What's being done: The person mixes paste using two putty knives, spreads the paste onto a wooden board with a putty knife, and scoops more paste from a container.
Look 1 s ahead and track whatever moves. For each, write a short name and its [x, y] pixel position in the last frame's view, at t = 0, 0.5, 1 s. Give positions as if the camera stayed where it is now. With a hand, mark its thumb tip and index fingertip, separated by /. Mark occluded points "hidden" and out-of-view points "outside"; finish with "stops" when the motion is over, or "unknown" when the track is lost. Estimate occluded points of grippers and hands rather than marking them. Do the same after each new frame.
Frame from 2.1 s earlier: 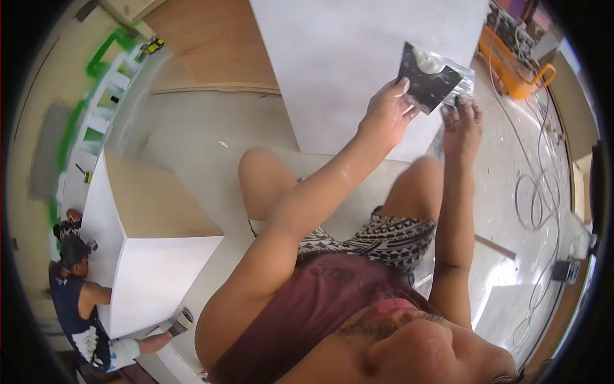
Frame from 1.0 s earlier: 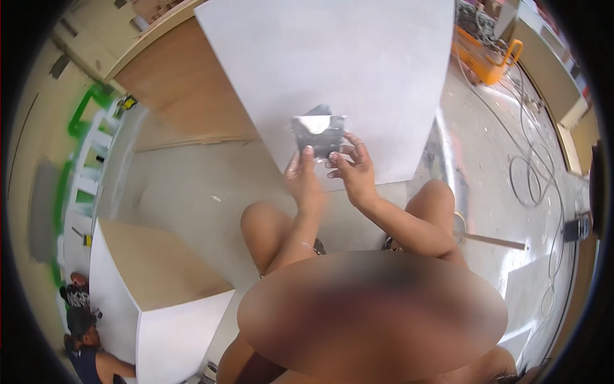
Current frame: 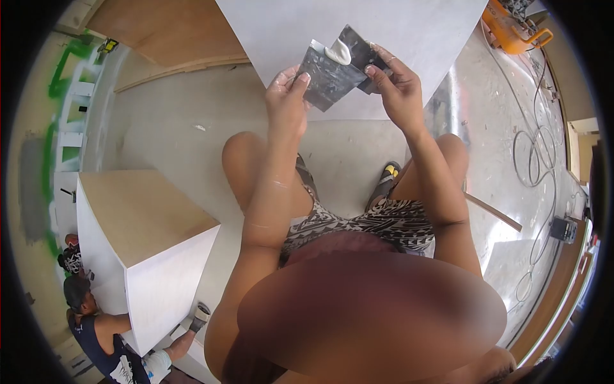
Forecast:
metal putty knife blade: [324, 77] [304, 70] [324, 68]
dark metal putty knife blade: [358, 56] [379, 55] [385, 57]
left hand: [306, 76]/[301, 67] [287, 77]/[279, 64] [304, 76]/[298, 66]
right hand: [369, 68]/[367, 49] [395, 53]/[394, 45] [399, 59]/[396, 44]

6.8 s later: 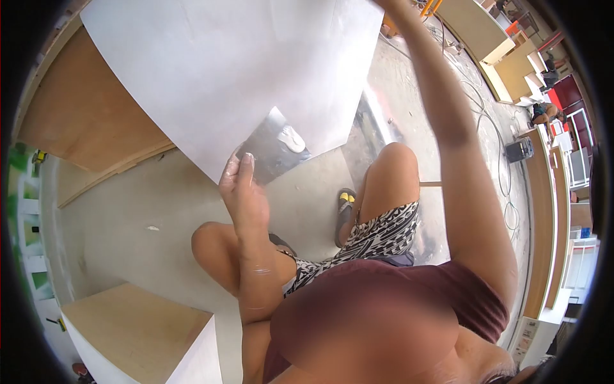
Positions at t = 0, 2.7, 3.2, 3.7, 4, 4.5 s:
metal putty knife blade: [274, 147] hidden [267, 144] [260, 143] [257, 142] [270, 128]
dark metal putty knife blade: hidden hidden hidden hidden [316, 74] [308, 113]

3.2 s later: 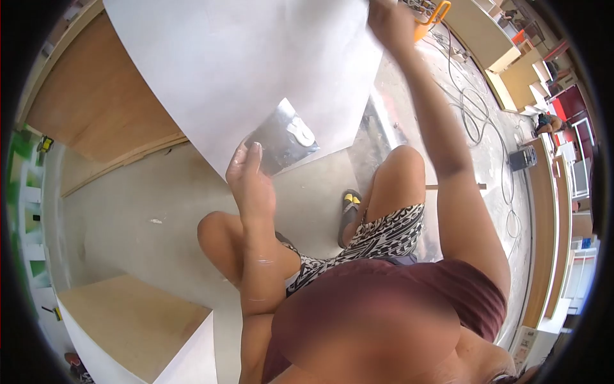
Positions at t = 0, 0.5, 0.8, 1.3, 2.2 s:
metal putty knife blade: [282, 137] [275, 136] [271, 136] [284, 123] [283, 121]
dark metal putty knife blade: hidden hidden [329, 74] [322, 110] [327, 119]

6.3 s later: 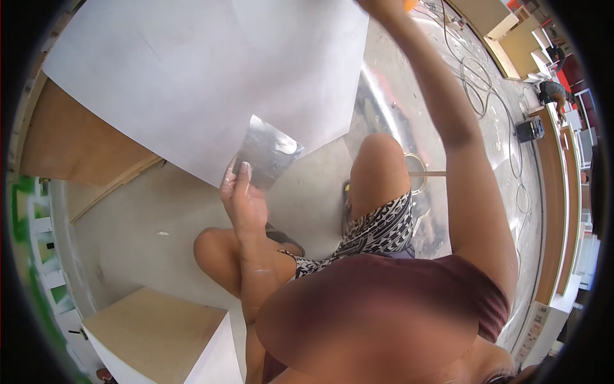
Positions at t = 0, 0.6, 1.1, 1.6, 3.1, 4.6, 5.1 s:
metal putty knife blade: [268, 153] [267, 149] [267, 151] [267, 153] [253, 141] [286, 149] [286, 151]
dark metal putty knife blade: hidden outside hidden hidden [336, 115] hidden hidden

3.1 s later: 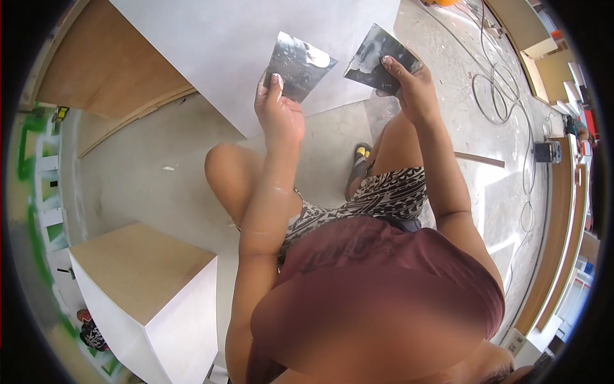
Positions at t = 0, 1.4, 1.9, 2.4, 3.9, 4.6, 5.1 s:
metal putty knife blade: [298, 66] [326, 83] [325, 86] [324, 89] [327, 94] [340, 85] [326, 91]
dark metal putty knife blade: [380, 60] hidden hidden hidden hidden [413, 55] [364, 83]
left hand: [277, 76]/[280, 66] [306, 85]/[306, 73] unknown

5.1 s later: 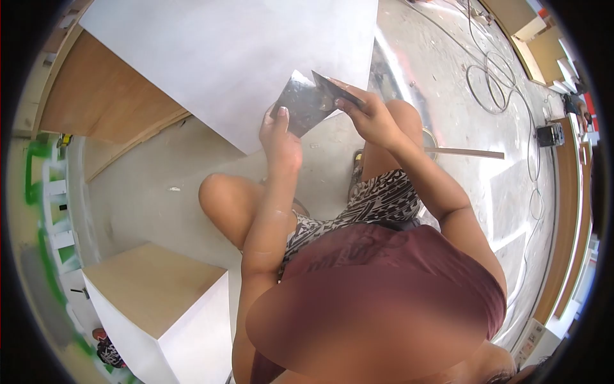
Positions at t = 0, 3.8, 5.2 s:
metal putty knife blade: [300, 104] [224, 125] [223, 125]
left hand: [282, 107]/[284, 99] [199, 141]/[205, 122] [198, 138]/[204, 120]
right hand: [338, 103]/[328, 81] outside outside

